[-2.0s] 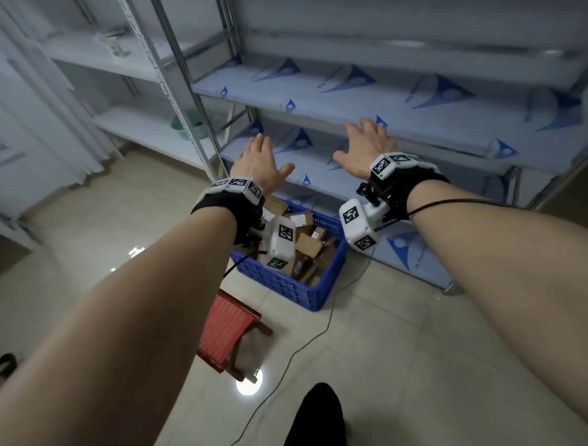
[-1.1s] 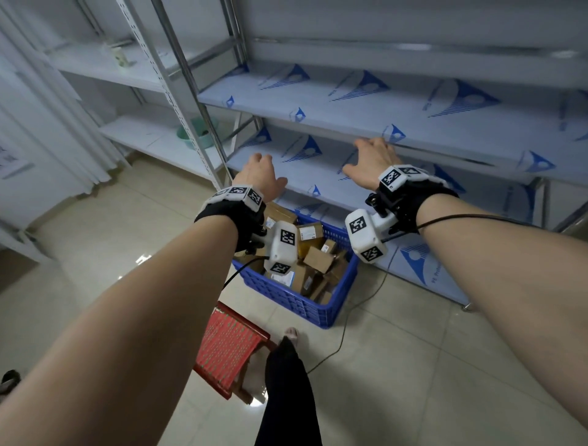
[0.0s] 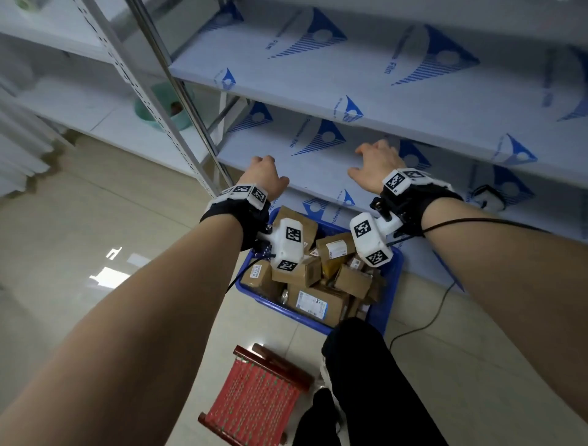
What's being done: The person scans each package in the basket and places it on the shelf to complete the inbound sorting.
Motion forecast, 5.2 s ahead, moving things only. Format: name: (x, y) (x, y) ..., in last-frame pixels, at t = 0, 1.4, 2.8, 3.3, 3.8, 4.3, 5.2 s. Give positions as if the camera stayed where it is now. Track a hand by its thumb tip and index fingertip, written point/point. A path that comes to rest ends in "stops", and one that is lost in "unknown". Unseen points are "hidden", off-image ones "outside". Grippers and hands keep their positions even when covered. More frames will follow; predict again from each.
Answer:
left hand: (285, 176)/(269, 161) (311, 166)/(304, 154) (324, 224)/(327, 220) (308, 240)/(310, 236) (327, 242)/(327, 236) (332, 246)/(332, 241) (327, 241)/(327, 235)
right hand: (353, 167)/(360, 149) (353, 157)/(359, 149) (344, 227)/(348, 223) (339, 244)/(341, 241) (349, 244)/(354, 238) (352, 249)/(354, 242) (352, 244)/(355, 235)

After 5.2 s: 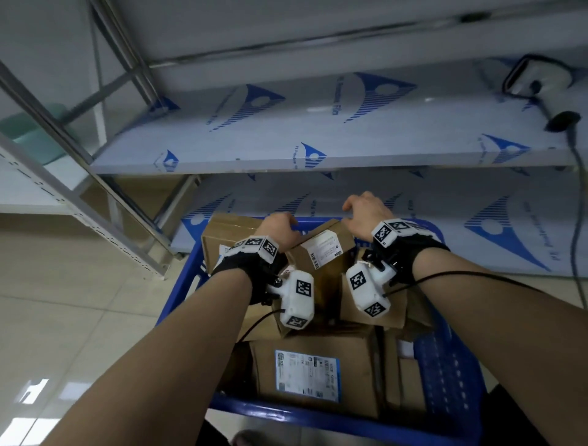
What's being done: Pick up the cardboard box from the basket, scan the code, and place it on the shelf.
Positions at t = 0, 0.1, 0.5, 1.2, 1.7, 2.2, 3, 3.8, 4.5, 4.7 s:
white and black barcode scanner: (544, 87) (544, 87) (544, 87) (544, 87) (545, 79) (535, 89) (407, 160) (354, 240) (373, 232) (366, 233)
left hand: (297, 229)/(294, 222) (293, 233)/(290, 225) (303, 228)/(298, 218) (402, 144)/(394, 132) (441, 128)/(433, 121) (436, 134)/(432, 126) (365, 157)/(367, 140) (299, 238)/(304, 215) (271, 266)/(268, 253) (284, 275)/(266, 260)
right hand: (343, 220)/(345, 206) (343, 225)/(345, 207) (360, 218)/(361, 202) (472, 134)/(477, 111) (534, 112)/(559, 91) (536, 119)/(549, 117) (417, 184)/(414, 181) (338, 264)/(348, 275) (359, 259)/(363, 257) (353, 256)/(357, 261)

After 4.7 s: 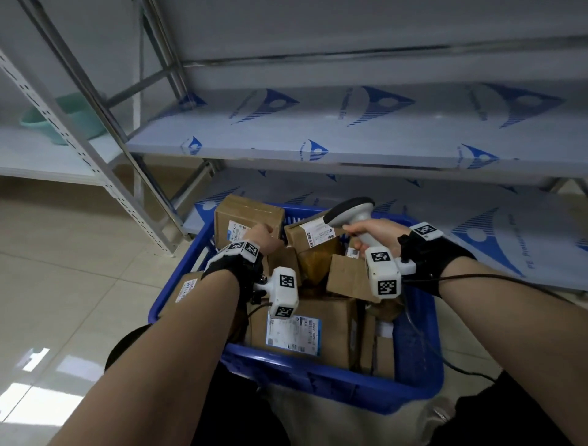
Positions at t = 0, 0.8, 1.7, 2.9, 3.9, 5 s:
white and black barcode scanner: (355, 216) (339, 205) (364, 199) (372, 186) (370, 191) (366, 188)
small oblong cardboard box with labels: (312, 234) (312, 234) (317, 213) (322, 217) (315, 218) (304, 195)
left hand: (282, 243)/(269, 232) (282, 244)/(254, 237) (314, 209)/(301, 218) (307, 233)/(303, 217) (316, 221)/(315, 217) (289, 205)/(283, 208)
right hand: (340, 229)/(344, 236) (328, 219)/(333, 228) (350, 211)/(353, 221) (353, 192)/(360, 203) (349, 196)/(357, 206) (348, 197)/(355, 202)

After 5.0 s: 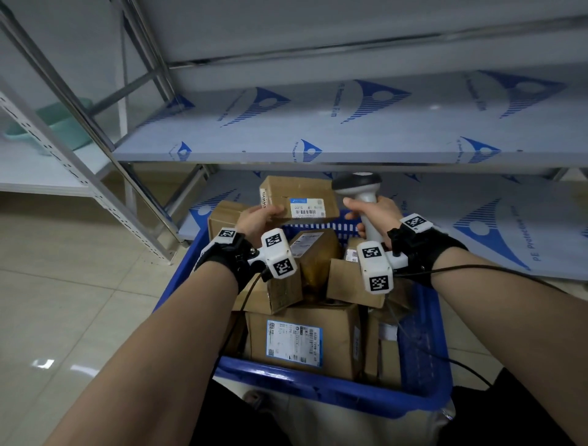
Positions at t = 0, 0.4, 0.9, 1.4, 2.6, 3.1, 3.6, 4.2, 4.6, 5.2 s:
white and black barcode scanner: (362, 191) (339, 203) (339, 205) (339, 204) (341, 205) (340, 205) (357, 178) (402, 125) (390, 140) (357, 206)
small oblong cardboard box with labels: (299, 199) (290, 192) (294, 189) (292, 189) (293, 190) (292, 191) (296, 183) (334, 119) (333, 113) (333, 113)
left hand: (283, 211)/(277, 214) (281, 212)/(269, 212) (286, 209)/(271, 211) (284, 208)/(269, 211) (283, 209)/(274, 213) (283, 210)/(269, 214) (282, 205)/(271, 206) (313, 120)/(317, 133) (328, 148)/(327, 156) (281, 234)/(272, 241)
right hand: (344, 200)/(352, 205) (325, 215)/(330, 222) (327, 221)/(330, 229) (327, 220)/(330, 227) (327, 221)/(333, 229) (327, 219)/(331, 228) (342, 195)/(348, 204) (383, 141)/(387, 145) (373, 155)/(377, 159) (345, 221)/(353, 232)

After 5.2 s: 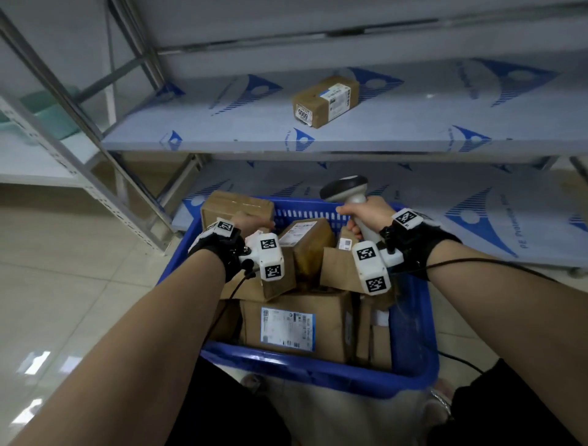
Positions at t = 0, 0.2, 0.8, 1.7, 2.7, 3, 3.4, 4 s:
white and black barcode scanner: (349, 194) (329, 206) (316, 217) (355, 182) (344, 188) (343, 186) stops
medium cardboard box with green print and white label: (266, 280) (266, 280) (270, 273) (293, 218) (294, 207) stops
left hand: (274, 223)/(265, 230) (235, 243)/(226, 252) (237, 245)/(237, 256) (283, 216)/(264, 194) (289, 209)/(266, 189) (290, 208)/(265, 188) (289, 207)/(265, 186) (290, 206)/(262, 184)
right hand: (337, 209)/(345, 220) (319, 220)/(327, 229) (306, 230)/(314, 237) (340, 198)/(345, 204) (330, 202)/(331, 211) stops

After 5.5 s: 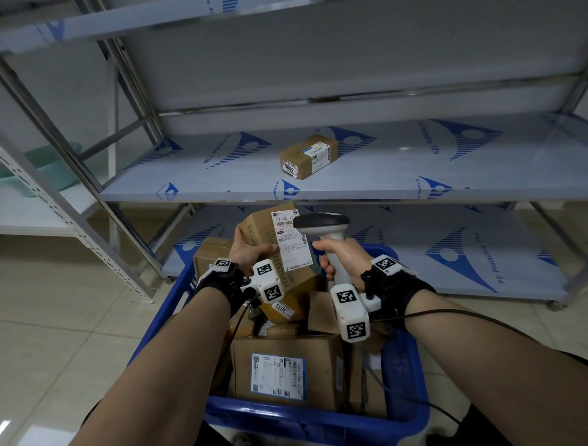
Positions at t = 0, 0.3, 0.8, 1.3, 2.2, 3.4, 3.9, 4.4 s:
white and black barcode scanner: (326, 230) (340, 223) (340, 224) (347, 222) (327, 230) (354, 222) (360, 229) (348, 242)
medium cardboard box with green print and white label: (279, 246) (278, 235) (288, 242) (294, 242) (297, 259) (284, 257) (296, 243) (300, 263)
left hand: (274, 249)/(253, 230) (263, 232)/(261, 236) (262, 239)/(268, 245) (289, 251)/(273, 231) (307, 240)/(273, 240) (265, 272)/(246, 229) (282, 269)/(278, 220) (278, 251)/(273, 269)
right hand: (313, 243)/(314, 252) (324, 231)/(326, 241) (322, 230)/(328, 237) (326, 231)/(331, 233) (310, 238)/(311, 240) (333, 227)/(342, 235) (338, 229)/(349, 242) (330, 242)/(340, 252)

